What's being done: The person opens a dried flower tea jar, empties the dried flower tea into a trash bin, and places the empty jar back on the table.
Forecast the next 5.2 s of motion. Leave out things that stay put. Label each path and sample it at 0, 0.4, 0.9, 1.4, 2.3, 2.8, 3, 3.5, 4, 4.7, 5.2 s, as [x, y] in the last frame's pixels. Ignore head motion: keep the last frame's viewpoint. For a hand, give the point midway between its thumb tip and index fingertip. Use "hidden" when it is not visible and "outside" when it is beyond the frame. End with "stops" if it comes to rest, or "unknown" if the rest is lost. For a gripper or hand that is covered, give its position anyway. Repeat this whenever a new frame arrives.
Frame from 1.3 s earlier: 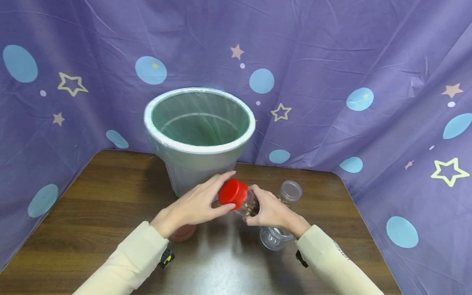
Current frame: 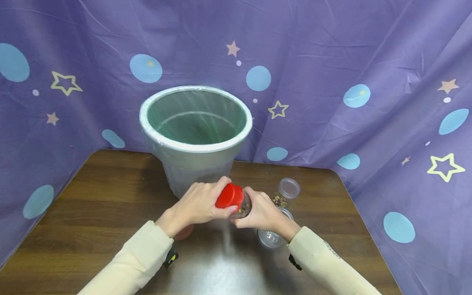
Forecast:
clear plastic jar of dried flower tea: [243, 205] [243, 203] [243, 199] [246, 199] [245, 206] [242, 202] [242, 203] [246, 201] [251, 199] [250, 207] [248, 207]
left hand: [228, 197] [227, 195] [227, 187] [228, 187] [231, 194] [229, 184] [229, 184] [230, 186] [231, 196] [229, 203] [230, 196]
right hand: [231, 209] [231, 206] [230, 199] [234, 200] [232, 208] [231, 202] [231, 202] [234, 202] [239, 199] [235, 208] [234, 207]

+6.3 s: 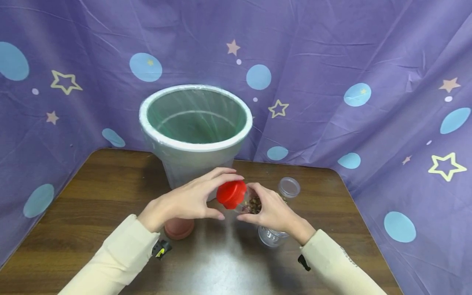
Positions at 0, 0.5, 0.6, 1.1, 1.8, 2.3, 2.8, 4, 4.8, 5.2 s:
left hand: [228, 199] [227, 199] [228, 199] [228, 195] [220, 192] [225, 186] [230, 201] [232, 189] [226, 182] [225, 183]
right hand: [236, 202] [236, 204] [237, 205] [235, 206] [231, 208] [237, 206] [239, 206] [239, 204] [241, 201] [244, 197]

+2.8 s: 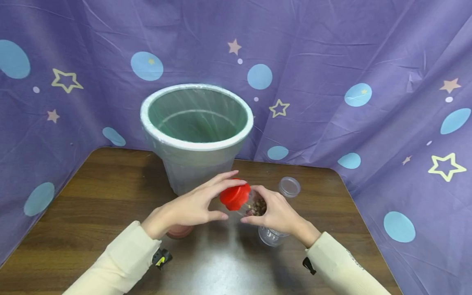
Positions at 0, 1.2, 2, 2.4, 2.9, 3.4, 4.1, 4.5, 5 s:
clear plastic jar of dried flower tea: [253, 203] [251, 201] [250, 196] [253, 193] [255, 189] stops
red screw lid: [235, 195] [232, 191] [227, 188] [225, 188] [222, 191] [219, 193] [215, 200] [213, 204] [213, 211]
left hand: [231, 201] [233, 188] [227, 181] [226, 182] [223, 187] [221, 189] [215, 199] [214, 202] [213, 210]
right hand: [240, 205] [239, 203] [242, 200] [245, 196] [249, 195] [252, 194] stops

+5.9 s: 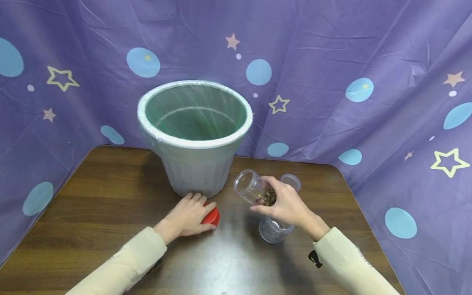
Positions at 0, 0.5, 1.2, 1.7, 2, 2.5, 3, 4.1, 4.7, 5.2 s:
clear plastic jar of dried flower tea: [255, 189] [255, 189] [254, 189] [255, 190] [256, 190] [255, 189] [257, 187] [264, 181] [271, 176] [275, 171]
left hand: [210, 216] [210, 218] [213, 215] [213, 216] [214, 214] [214, 214] [214, 215] [213, 213] [188, 200] [166, 184]
right hand: [250, 194] [250, 194] [249, 195] [251, 195] [251, 195] [250, 194] [251, 192] [257, 185] [264, 180] [268, 176]

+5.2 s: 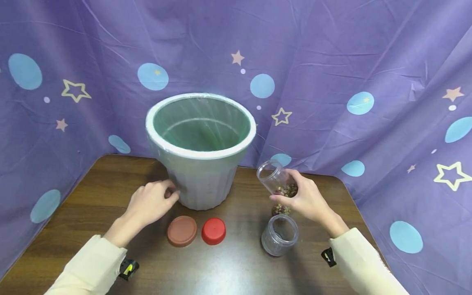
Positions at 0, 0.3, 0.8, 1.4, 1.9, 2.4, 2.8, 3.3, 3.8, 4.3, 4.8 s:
clear plastic jar of dried flower tea: [278, 180] [280, 178] [285, 169] [285, 163] [280, 150] [277, 139] [279, 127] [274, 118] [268, 119] [259, 118] [253, 121]
left hand: [171, 192] [154, 176] [135, 134] [146, 114] [145, 121] [144, 118] [147, 120] stops
right hand: [271, 185] [273, 183] [278, 176] [279, 169] [275, 156] [272, 145] [276, 132] [271, 124] [263, 122] [254, 120] [250, 120]

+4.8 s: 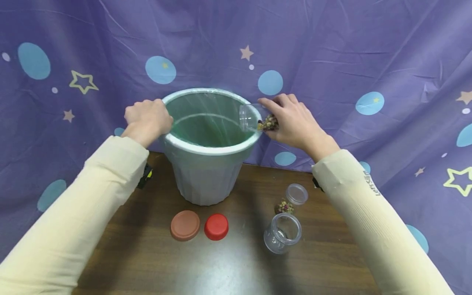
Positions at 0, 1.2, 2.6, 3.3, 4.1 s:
clear plastic jar of dried flower tea: [261, 118] [262, 118] [257, 116] [257, 116] [252, 116]

